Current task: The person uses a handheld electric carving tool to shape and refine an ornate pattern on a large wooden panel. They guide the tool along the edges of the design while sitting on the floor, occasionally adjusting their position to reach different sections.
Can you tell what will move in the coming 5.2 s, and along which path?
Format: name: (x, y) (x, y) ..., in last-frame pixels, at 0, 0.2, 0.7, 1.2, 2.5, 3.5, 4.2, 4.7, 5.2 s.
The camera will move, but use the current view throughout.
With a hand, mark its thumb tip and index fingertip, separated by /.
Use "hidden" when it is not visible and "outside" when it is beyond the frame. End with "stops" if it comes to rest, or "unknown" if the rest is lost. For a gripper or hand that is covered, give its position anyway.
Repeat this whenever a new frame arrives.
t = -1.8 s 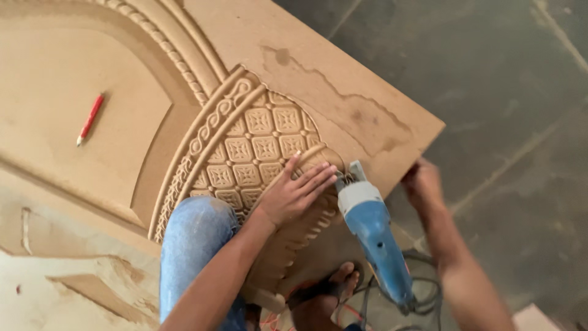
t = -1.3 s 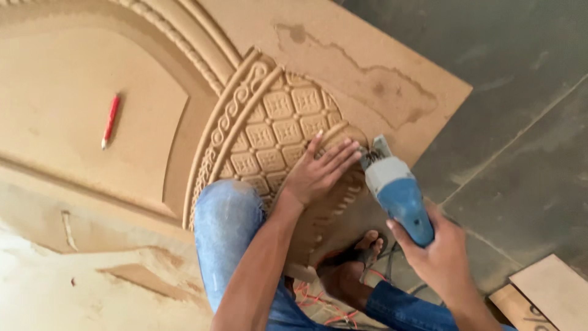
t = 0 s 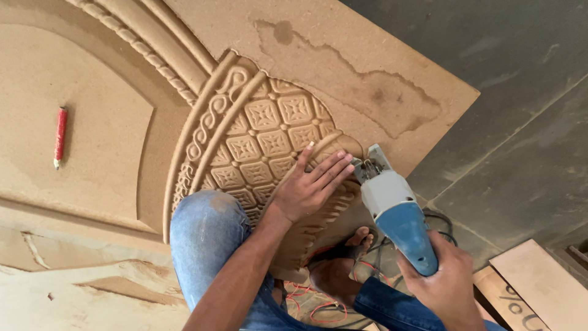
blue and grey electric jigsaw: (395, 211) (396, 210) (402, 209) (406, 206) (410, 201) (406, 202) (393, 201) (379, 210) (374, 213)
left hand: (333, 185)/(349, 165) (332, 185)/(349, 164) (332, 186)/(348, 165) (331, 189)/(346, 170) (331, 188)/(343, 173) (336, 178)/(342, 170) (332, 179)/(341, 167) (327, 169)/(330, 162) (329, 165)/(331, 160)
right hand: (398, 253)/(414, 241) (400, 251)/(415, 238) (408, 250)/(424, 240) (416, 246)/(427, 231) (421, 239)/(433, 223) (416, 237)/(430, 223) (402, 243)/(410, 224) (381, 251)/(391, 233) (370, 251)/(379, 239)

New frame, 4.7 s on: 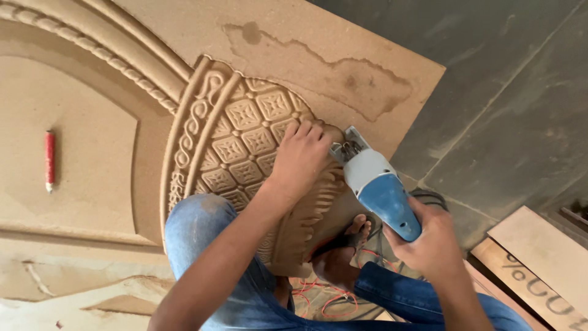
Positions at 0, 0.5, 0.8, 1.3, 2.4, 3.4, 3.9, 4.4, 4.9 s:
blue and grey electric jigsaw: (378, 187) (373, 191) (364, 179) (355, 170) (356, 164) (366, 158) (356, 159) (361, 154) (364, 158)
left hand: (321, 155)/(323, 147) (322, 150)/(323, 145) (314, 141)/(317, 136) (169, 112)/(165, 67) (154, 69)/(159, 52) (318, 118)/(314, 111) (318, 114)/(314, 109) (295, 128)/(287, 87) (289, 134)/(282, 95)
right hand: (384, 225)/(391, 206) (374, 228)/(381, 214) (366, 212)/(374, 201) (357, 204)/(369, 197) (355, 202)/(367, 191) (365, 198)/(374, 191) (352, 197)/(363, 194) (355, 192)/(367, 193) (359, 196)/(372, 197)

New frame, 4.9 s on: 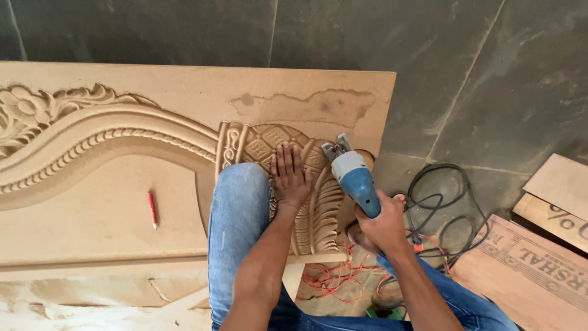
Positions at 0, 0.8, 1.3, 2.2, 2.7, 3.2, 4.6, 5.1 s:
right hand: (357, 205)/(367, 203) (357, 203)/(367, 200) (359, 202)/(368, 196) (361, 200)/(370, 194) (361, 198)/(370, 190) (364, 198)/(369, 192) (363, 194)/(374, 177) (363, 191)/(371, 175)

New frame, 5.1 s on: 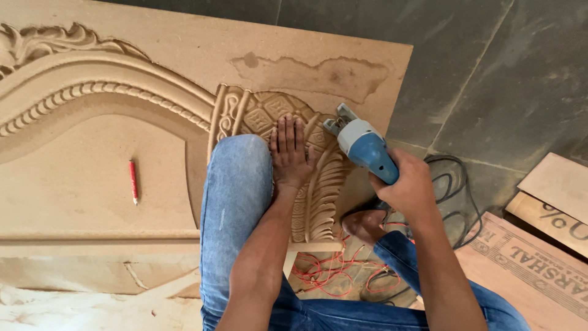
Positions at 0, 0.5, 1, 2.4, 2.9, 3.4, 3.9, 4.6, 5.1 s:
blue and grey electric jigsaw: (365, 146) (364, 145) (362, 141) (384, 142) stops
large carved wooden panel: (182, 141) (182, 141) (182, 141) (172, 119) (153, 110) (162, 121) (147, 133) (149, 93) (157, 108)
left hand: (310, 147)/(297, 119) (310, 145)/(296, 117) (309, 142)/(295, 115) (307, 137)/(297, 101) (76, 200)/(28, 197) (113, 231)/(80, 235) (108, 242)/(77, 241) (77, 225)/(36, 220) (246, 145)/(234, 122)
right hand: (373, 173)/(382, 156) (374, 171)/(381, 155) (371, 165)/(379, 149) (327, 165)/(340, 164) (317, 156)/(323, 169) (328, 166)/(356, 153) (324, 164)/(360, 155) (315, 173)/(355, 160) (322, 175)/(349, 158)

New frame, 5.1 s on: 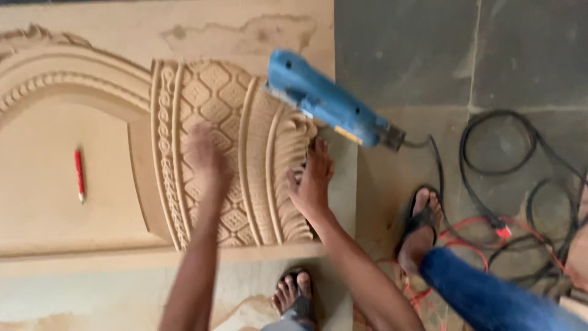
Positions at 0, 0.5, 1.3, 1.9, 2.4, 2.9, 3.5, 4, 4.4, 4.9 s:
blue and grey electric jigsaw: (326, 99) (326, 99) (326, 99) (326, 99) (296, 107) (299, 98) (311, 115) (309, 106) (309, 106) (285, 98)
large carved wooden panel: (133, 129) (132, 117) (141, 117) (122, 135) stops
left hand: (212, 151)/(196, 130) (241, 131)/(224, 108) (244, 135)/(227, 111) (202, 135)/(180, 111) (206, 141)/(182, 117) (210, 142)/(183, 119) (202, 141)/(189, 121) (230, 126)/(200, 111) (237, 135)/(209, 114) (246, 131)/(218, 111)
right hand: (288, 169)/(310, 146) (297, 161)/(313, 145) (298, 165)/(311, 149) (301, 158)/(308, 147) (283, 125)/(313, 92) (306, 123)/(321, 106) (312, 127)/(343, 99) (447, 80)/(431, 81) (458, 65)/(440, 68) (284, 127)/(307, 104)

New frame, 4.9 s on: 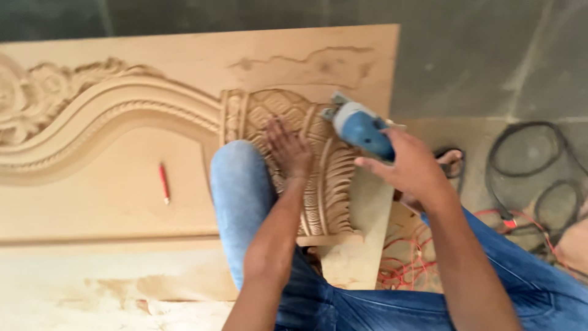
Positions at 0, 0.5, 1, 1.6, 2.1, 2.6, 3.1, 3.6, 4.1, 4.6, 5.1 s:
blue and grey electric jigsaw: (361, 129) (373, 138) (370, 131) (374, 135) (369, 131) (369, 130) (373, 129) (375, 127) (373, 126) (376, 126) (377, 122)
left hand: (302, 133)/(278, 116) (302, 126)/(278, 111) (305, 125)/(280, 109) (304, 125)/(279, 111) (304, 125)/(279, 111) (306, 125)/(281, 111) (307, 124)/(282, 110) (308, 124)/(284, 109) (308, 124)/(285, 109) (309, 124)/(285, 108) (312, 123)/(289, 107)
right hand: (362, 159)/(380, 134) (379, 163)/(389, 151) (383, 172)/(392, 157) (382, 167)/(392, 156) (380, 165)/(390, 154) (380, 158)/(390, 149) (387, 161)/(393, 143) (387, 156)/(397, 142) (386, 153)/(395, 139) (392, 157)/(398, 142) (394, 149)/(399, 134)

